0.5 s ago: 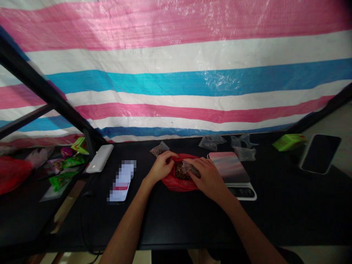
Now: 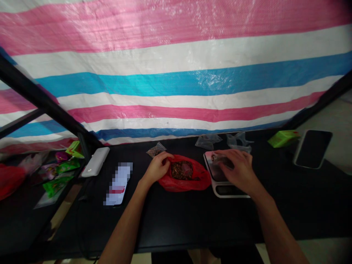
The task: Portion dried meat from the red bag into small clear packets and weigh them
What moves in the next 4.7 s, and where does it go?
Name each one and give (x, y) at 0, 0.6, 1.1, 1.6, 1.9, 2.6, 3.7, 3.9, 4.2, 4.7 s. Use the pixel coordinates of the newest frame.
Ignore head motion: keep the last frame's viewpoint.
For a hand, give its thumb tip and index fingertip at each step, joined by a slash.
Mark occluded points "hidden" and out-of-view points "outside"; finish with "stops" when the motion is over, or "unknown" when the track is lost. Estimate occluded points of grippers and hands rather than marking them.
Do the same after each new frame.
small clear packet of dried meat: (221, 161) (224, 162) (224, 162) (221, 161) (222, 163) (184, 168) (222, 164) (225, 165) stops
red plastic bag of dried meat: (184, 174) (185, 174) (184, 174) (184, 174) (184, 175) (176, 175) (184, 174) stops
right hand: (221, 161)/(215, 152) (239, 164)/(234, 153) (237, 165)/(230, 157) (226, 165)/(222, 154) (217, 165)/(214, 154) (183, 171)/(177, 161) (217, 166)/(215, 154) (227, 162)/(227, 150) (241, 161)/(239, 157) (240, 162)/(234, 155)

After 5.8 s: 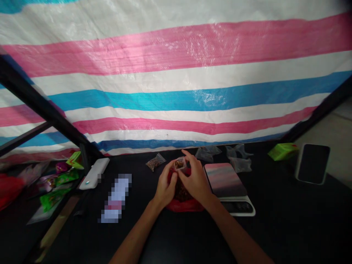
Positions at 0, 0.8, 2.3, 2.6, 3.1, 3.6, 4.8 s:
small clear packet of dried meat: (180, 166) (176, 174) stops
left hand: (175, 172)/(175, 161) (169, 166)/(175, 171) (173, 167)/(178, 169) (171, 166)/(175, 169) (174, 168)/(179, 171) (175, 170)/(180, 170) (172, 167)/(175, 169)
right hand: (179, 167)/(180, 150) (183, 168)/(181, 169) stops

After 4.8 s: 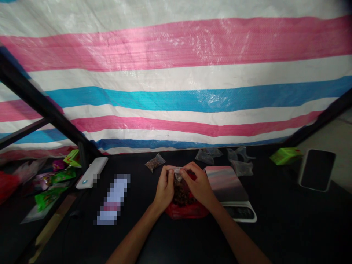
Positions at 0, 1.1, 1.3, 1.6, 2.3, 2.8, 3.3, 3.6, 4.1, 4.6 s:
small clear packet of dried meat: (178, 177) (179, 178) (179, 179) (179, 180) (177, 181) (158, 166) (159, 165) (159, 162) stops
red plastic bag of dried meat: (185, 201) (185, 201) (185, 201) (185, 201) (185, 201) (185, 201) (185, 201) (185, 201) (185, 201) (183, 192)
small clear packet: (212, 153) (212, 153) (212, 153) (212, 153) (212, 153) (210, 153) (196, 156) (170, 167) (164, 171) (164, 183)
left hand: (172, 169)/(176, 171) (174, 171)/(177, 171) (175, 172)/(178, 171) (176, 172)/(178, 171) (177, 174)/(177, 178) (153, 158)/(153, 157) (164, 165)/(163, 160) (173, 170)/(169, 156) (173, 170)/(164, 154) (173, 190)/(170, 180)
right hand: (182, 170)/(181, 173) (184, 171)/(184, 173) (182, 171)/(181, 173) (182, 172)/(181, 174) (179, 176)/(178, 177) (205, 160)/(203, 159) (202, 160)/(198, 152) (181, 179)/(174, 169) (185, 181)/(178, 179) (191, 185)/(181, 180)

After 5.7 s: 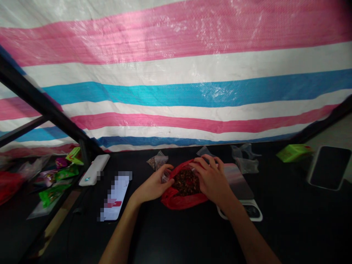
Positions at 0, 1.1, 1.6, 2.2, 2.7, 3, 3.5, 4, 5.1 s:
small clear packet: (166, 177) (168, 176) (167, 177) (165, 177) (166, 176) (164, 170) (174, 178) (175, 176) (169, 174)
small clear plastic scoop: (195, 170) (188, 180) (187, 178) (187, 177) (187, 175) (187, 172) (183, 176) (181, 174) (194, 171)
left hand: (174, 180)/(176, 170) (178, 178)/(180, 169) (177, 174)/(177, 167) (177, 172)/(175, 164) (176, 171)/(176, 165) (172, 168)/(165, 152) (179, 181)/(181, 162) (182, 179)/(179, 169) (177, 171)/(172, 171)
right hand: (200, 174)/(189, 165) (191, 184)/(185, 176) (186, 183)/(183, 175) (187, 179)/(185, 172) (187, 178)/(185, 171) (189, 176)/(185, 169) (184, 180)/(176, 170) (183, 178)/(177, 169) (199, 170)/(189, 166)

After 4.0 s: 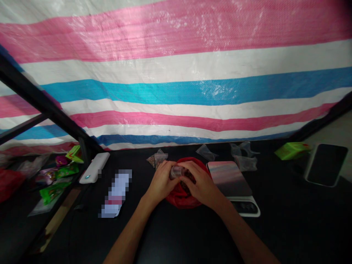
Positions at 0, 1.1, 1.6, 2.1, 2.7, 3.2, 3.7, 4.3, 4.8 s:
red plastic bag of dried meat: (186, 187) (187, 184) (191, 183) (188, 177) (189, 175) (188, 175) (186, 175) (186, 176) (187, 178)
small clear packet: (174, 174) (169, 172) (161, 173) (163, 168) (164, 170) (165, 169) (165, 169) stops
small clear plastic scoop: (180, 172) (193, 169) (195, 161) (191, 167) (198, 170) (191, 171) (188, 173) (186, 173) (183, 171)
left hand: (181, 176)/(179, 167) (177, 169)/(171, 168) (172, 175)/(168, 176) (173, 169)/(168, 166) (174, 169)/(169, 168) (176, 171)/(170, 168) unknown
right hand: (183, 175)/(177, 167) (198, 168)/(188, 164) (199, 162)/(192, 154) (197, 170)/(190, 166) (205, 174)/(196, 169) (197, 175)/(190, 168) (192, 178)/(185, 170) (188, 177)/(184, 171) (189, 174)/(184, 167)

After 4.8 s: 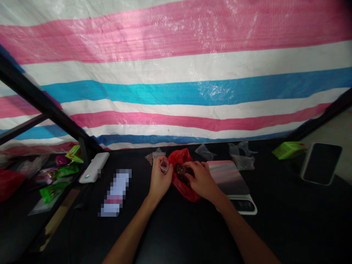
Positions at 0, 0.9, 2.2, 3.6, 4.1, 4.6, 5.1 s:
small clear packet: (164, 166) (176, 176) (174, 175) (167, 176) (166, 169) (167, 176) (170, 176)
small clear plastic scoop: (182, 170) (180, 173) (180, 171) (194, 172) (191, 171) (189, 175) (187, 177)
left hand: (171, 164)/(168, 161) (178, 176)/(180, 169) (182, 175)/(179, 166) (177, 176)/(172, 170) (175, 173)/(170, 159) (178, 175)/(172, 166) (179, 179)/(178, 170)
right hand: (188, 173)/(183, 166) (184, 177)/(176, 168) (184, 171)/(181, 166) (201, 174)/(192, 173) (196, 173)/(189, 170) (193, 180)/(189, 174) (193, 184)/(190, 175)

